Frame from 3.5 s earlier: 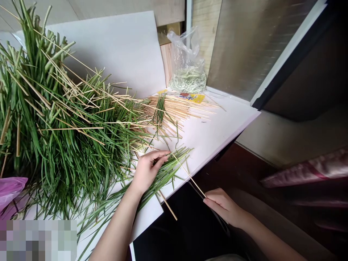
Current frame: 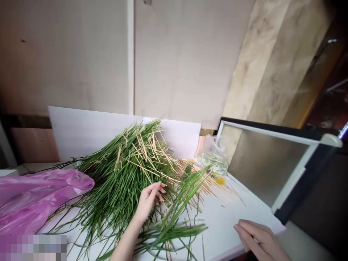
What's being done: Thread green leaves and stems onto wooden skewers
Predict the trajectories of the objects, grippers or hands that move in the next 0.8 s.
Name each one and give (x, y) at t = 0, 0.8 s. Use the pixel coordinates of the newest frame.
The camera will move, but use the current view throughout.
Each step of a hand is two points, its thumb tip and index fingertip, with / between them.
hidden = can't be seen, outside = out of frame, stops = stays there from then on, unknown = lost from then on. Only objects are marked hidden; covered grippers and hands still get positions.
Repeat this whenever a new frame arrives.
left hand: (161, 183)/(167, 186) (163, 190)/(169, 191)

